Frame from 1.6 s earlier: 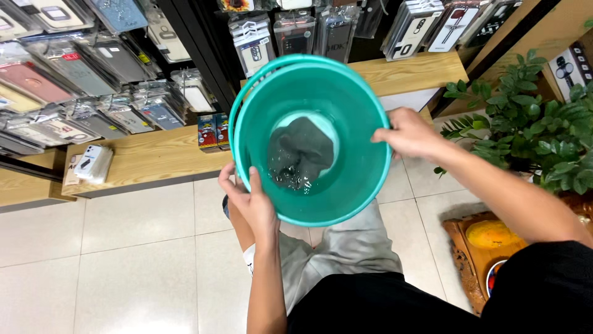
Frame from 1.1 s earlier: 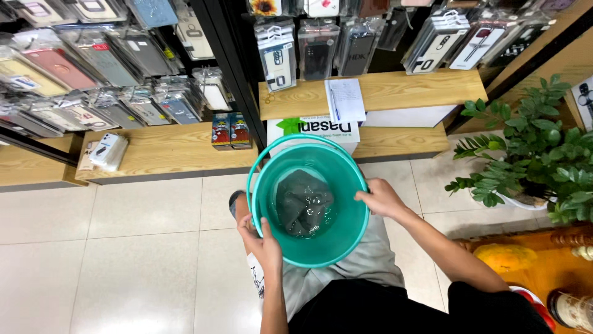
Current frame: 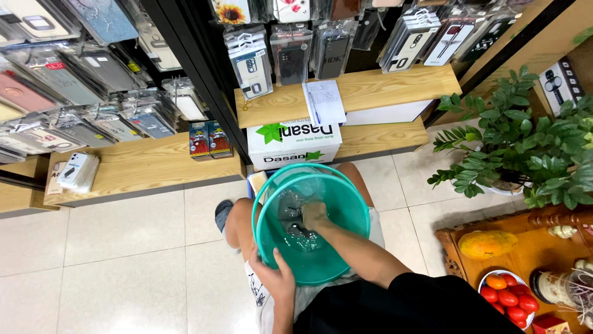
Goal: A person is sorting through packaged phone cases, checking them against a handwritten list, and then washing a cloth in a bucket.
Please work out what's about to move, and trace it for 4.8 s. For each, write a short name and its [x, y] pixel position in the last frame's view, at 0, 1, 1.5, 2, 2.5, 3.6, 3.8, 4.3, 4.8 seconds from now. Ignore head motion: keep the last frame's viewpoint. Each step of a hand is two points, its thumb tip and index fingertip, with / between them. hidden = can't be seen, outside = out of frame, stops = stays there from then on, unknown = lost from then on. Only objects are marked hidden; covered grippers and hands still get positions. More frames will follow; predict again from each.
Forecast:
teal plastic bucket: [312, 227] [301, 223] stops
gray cloth: [296, 221] [295, 209] [290, 203] [297, 206] [299, 201] [289, 207] [284, 213] [285, 205] [291, 204]
left hand: [274, 251]/[256, 246] [283, 202]/[281, 206] [283, 214]/[286, 215] [279, 212]/[283, 216] [273, 203]/[276, 210] [277, 218]/[288, 223] [275, 225]/[293, 232] [277, 195]/[283, 198] [272, 194]/[281, 195]
right hand: [308, 221]/[310, 218] [296, 208]/[298, 196] [284, 192]/[287, 200] [291, 185]/[295, 191] [297, 181]/[299, 187] [282, 209]/[288, 218] [282, 205]/[285, 212] [284, 201]/[289, 214] [288, 189]/[288, 196]

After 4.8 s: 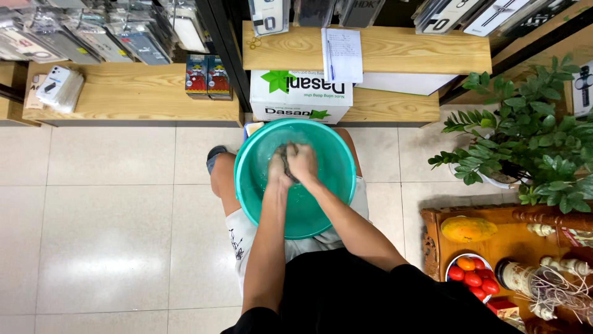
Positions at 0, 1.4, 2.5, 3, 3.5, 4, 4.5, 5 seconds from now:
gray cloth: [288, 161] [289, 176] [269, 153] [283, 163] [290, 176] [283, 173] [283, 155] [289, 162]
left hand: [270, 147]/[278, 150] [274, 154]/[269, 159] [273, 140]/[284, 140] [274, 150]/[277, 155] [277, 154]/[269, 160] [272, 158]/[276, 165] [282, 160]/[290, 163] [271, 165]/[279, 169]
right hand: [288, 144]/[287, 152] [282, 151]/[278, 151] [272, 150]/[273, 157] [279, 157]/[283, 154] [292, 171]/[298, 174] [273, 164]/[282, 158] [284, 148]/[291, 151] [285, 141]/[288, 149]

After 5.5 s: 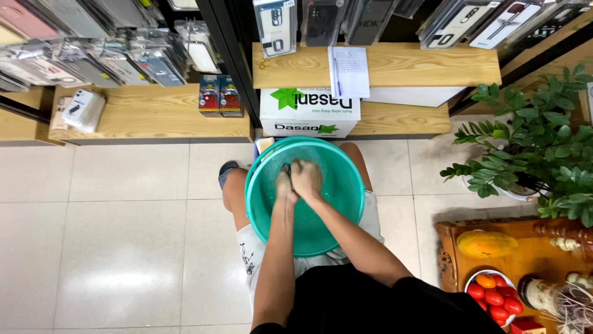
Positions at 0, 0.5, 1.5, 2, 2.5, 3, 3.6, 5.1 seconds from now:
gray cloth: [288, 172] [295, 182] [292, 176] [299, 187] [290, 176] [295, 181] [294, 176] [290, 174]
left hand: [290, 175]/[298, 179] [282, 164]/[287, 173] [289, 173]/[286, 181] [287, 169]/[286, 179] [288, 172]/[288, 176] [287, 166]/[277, 171] [283, 163]/[287, 170] [277, 167]/[283, 167]
right hand: [293, 162]/[292, 171] [301, 162]/[306, 166] [292, 170]/[292, 169] [309, 185]/[311, 188] [298, 181]/[292, 167] [299, 190]/[300, 189] [283, 181]/[290, 182] [293, 166]/[295, 174]

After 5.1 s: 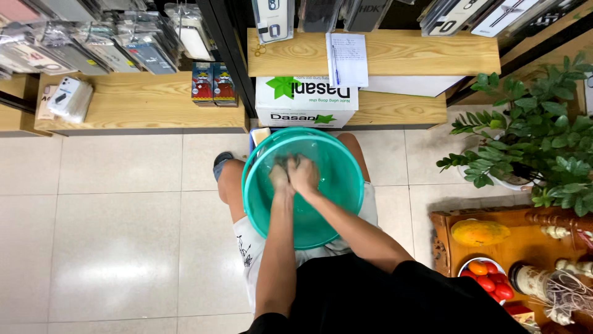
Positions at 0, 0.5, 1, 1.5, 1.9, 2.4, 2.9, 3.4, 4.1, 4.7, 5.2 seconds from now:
gray cloth: [287, 166] [285, 170] [295, 183] [295, 173] [309, 164] [289, 168] [284, 163] [290, 167] [292, 184] stops
left hand: [274, 159]/[280, 159] [270, 161]/[273, 162] [287, 158]/[284, 157] [318, 192]/[295, 154] [300, 183]/[297, 167] [285, 180]/[272, 163] [285, 157]/[268, 151] [269, 151]/[281, 154] [255, 155]/[291, 147] [274, 158]/[283, 152] [271, 152]/[283, 154]
right hand: [291, 158]/[293, 165] [281, 164]/[284, 155] [294, 178]/[301, 166] [290, 168]/[289, 167] [334, 151]/[340, 155] [321, 168]/[319, 160] [298, 171]/[290, 156] [302, 174]/[302, 155] [287, 193]/[282, 188] [300, 193]/[305, 196] [298, 190]/[307, 186]

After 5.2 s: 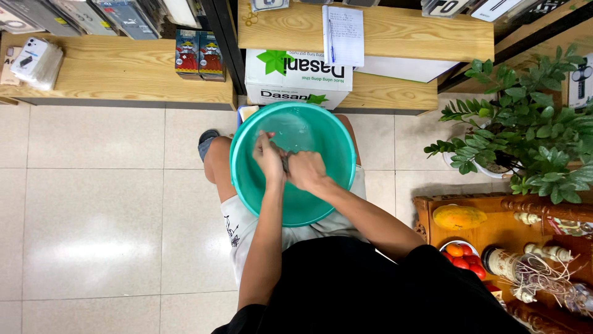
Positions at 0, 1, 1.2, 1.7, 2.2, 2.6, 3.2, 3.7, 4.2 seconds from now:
gray cloth: [284, 162] [295, 166] [290, 165] [294, 170] [292, 172] [291, 175] [292, 165] stops
left hand: [262, 132]/[274, 135] [268, 130]/[282, 133] [262, 136]/[275, 135] [247, 133]/[285, 137] [285, 129]/[295, 141] [267, 134]/[281, 143] [261, 141]/[275, 144] [289, 160]/[294, 155] [280, 177]/[301, 161]
right hand: [289, 172]/[297, 168] [295, 175]/[305, 173] [297, 172]/[304, 170] [294, 188]/[311, 178] [286, 184]/[295, 188] [289, 180]/[295, 182] [289, 173]/[287, 174] [294, 167]/[290, 165] [285, 175]/[290, 184]

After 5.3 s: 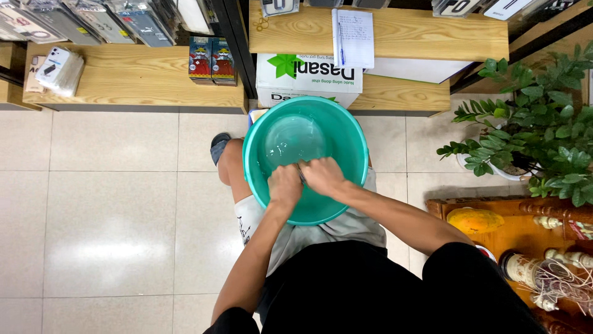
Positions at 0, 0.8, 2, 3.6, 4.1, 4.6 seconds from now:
teal plastic bucket: [306, 161] [306, 161] [306, 161] [301, 168] [342, 150] [459, 155]
gray cloth: [301, 173] [295, 168] [304, 171] [296, 217] [287, 225] [290, 208]
left hand: [291, 177]/[294, 179] [312, 179]/[308, 176] [308, 164]/[302, 159] [286, 215]/[285, 217] [264, 227]/[266, 225] [277, 204]/[276, 206]
right hand: [307, 171]/[310, 174] [289, 152]/[296, 156] [338, 134]/[334, 127] [308, 132]/[326, 134] [397, 115]/[406, 113] [569, 138]/[585, 138]

